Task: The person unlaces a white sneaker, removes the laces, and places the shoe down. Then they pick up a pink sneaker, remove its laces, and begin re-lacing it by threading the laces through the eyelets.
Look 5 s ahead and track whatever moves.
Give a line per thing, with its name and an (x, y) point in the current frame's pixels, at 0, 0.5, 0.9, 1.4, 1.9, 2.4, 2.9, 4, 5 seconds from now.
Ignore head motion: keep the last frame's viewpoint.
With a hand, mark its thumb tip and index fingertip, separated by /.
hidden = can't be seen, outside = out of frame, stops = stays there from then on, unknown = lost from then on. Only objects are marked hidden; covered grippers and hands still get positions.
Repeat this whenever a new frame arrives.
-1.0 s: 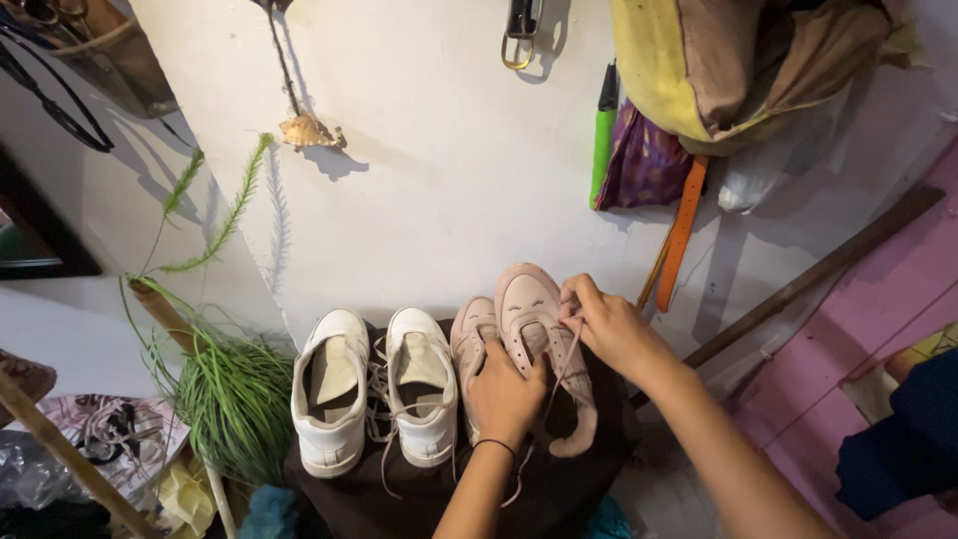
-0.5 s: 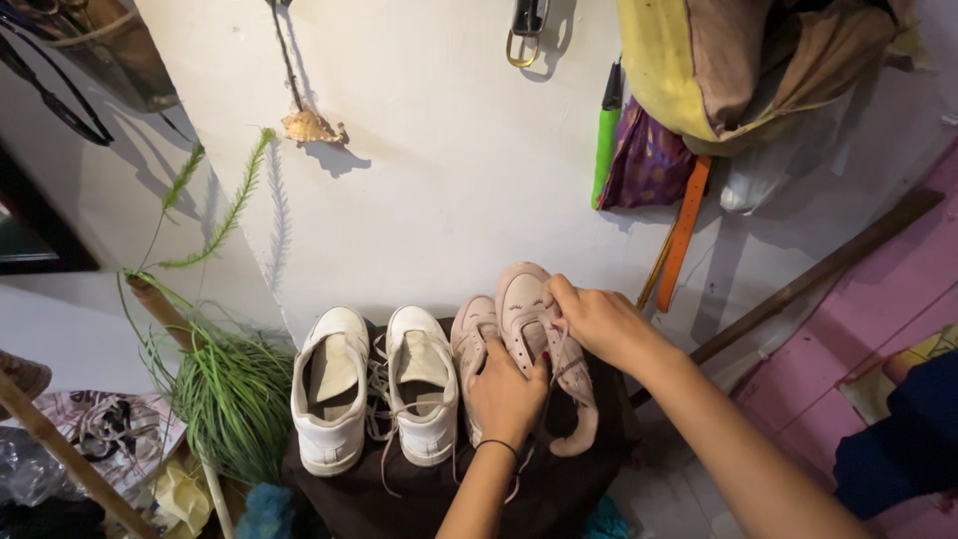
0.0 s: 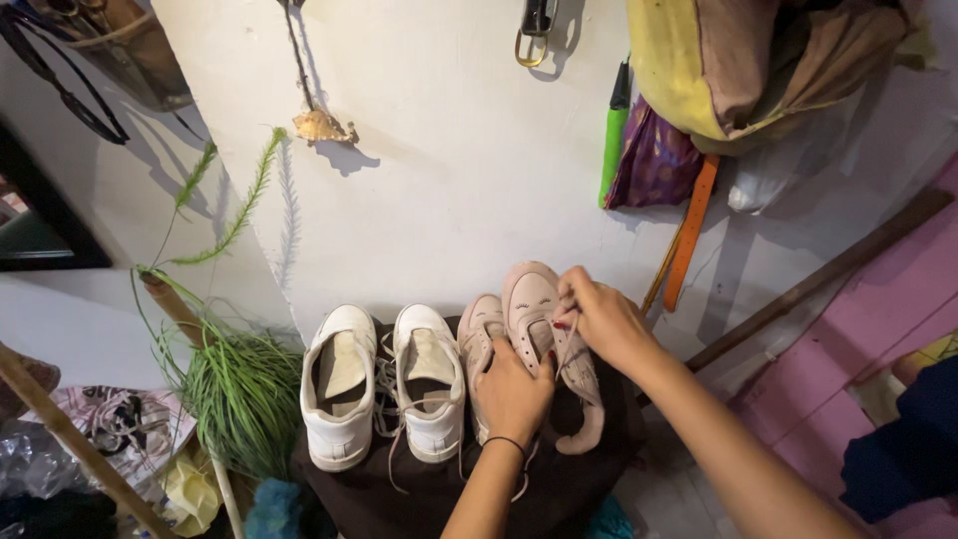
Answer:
pink shoelace: (566, 350) (566, 358) (566, 344) (562, 333) (560, 337) (565, 376) (557, 409) (556, 367) (578, 375)
left hand: (549, 357)/(505, 346) (550, 356)/(502, 341) (550, 355)/(508, 347) (545, 356)/(505, 344) (541, 356)/(506, 348) (537, 352)/(504, 349) (539, 351)/(504, 346) (544, 348)/(506, 347) (567, 430)/(559, 421)
right hand: (567, 310)/(567, 292) (565, 381)/(580, 337) (587, 361)/(574, 347) (563, 331)/(568, 324) (558, 338)/(563, 336) (580, 424)/(583, 420) (603, 500)/(598, 489) (565, 394)/(574, 365) (596, 365)/(605, 321)

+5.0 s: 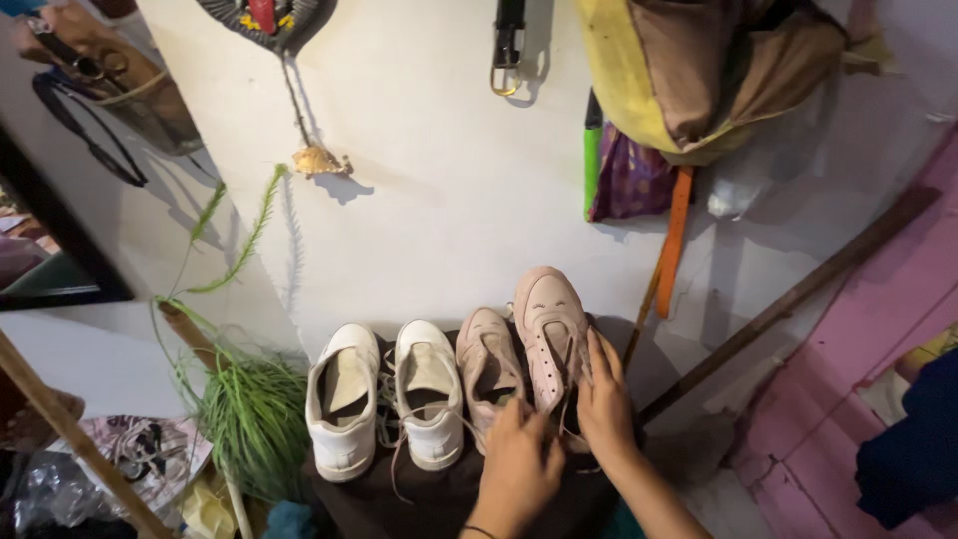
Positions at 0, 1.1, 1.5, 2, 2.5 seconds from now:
pink shoelace: (566, 382) (539, 357) (541, 358) (538, 356) (559, 375)
left hand: (556, 435)/(548, 427) (551, 417)/(526, 435) (554, 426)/(539, 434) (557, 415)/(543, 430) (555, 418)/(543, 427)
right hand: (588, 373)/(594, 330) (579, 362)/(584, 325) (563, 388)/(582, 356) (541, 407)/(556, 389) (584, 451)/(587, 440)

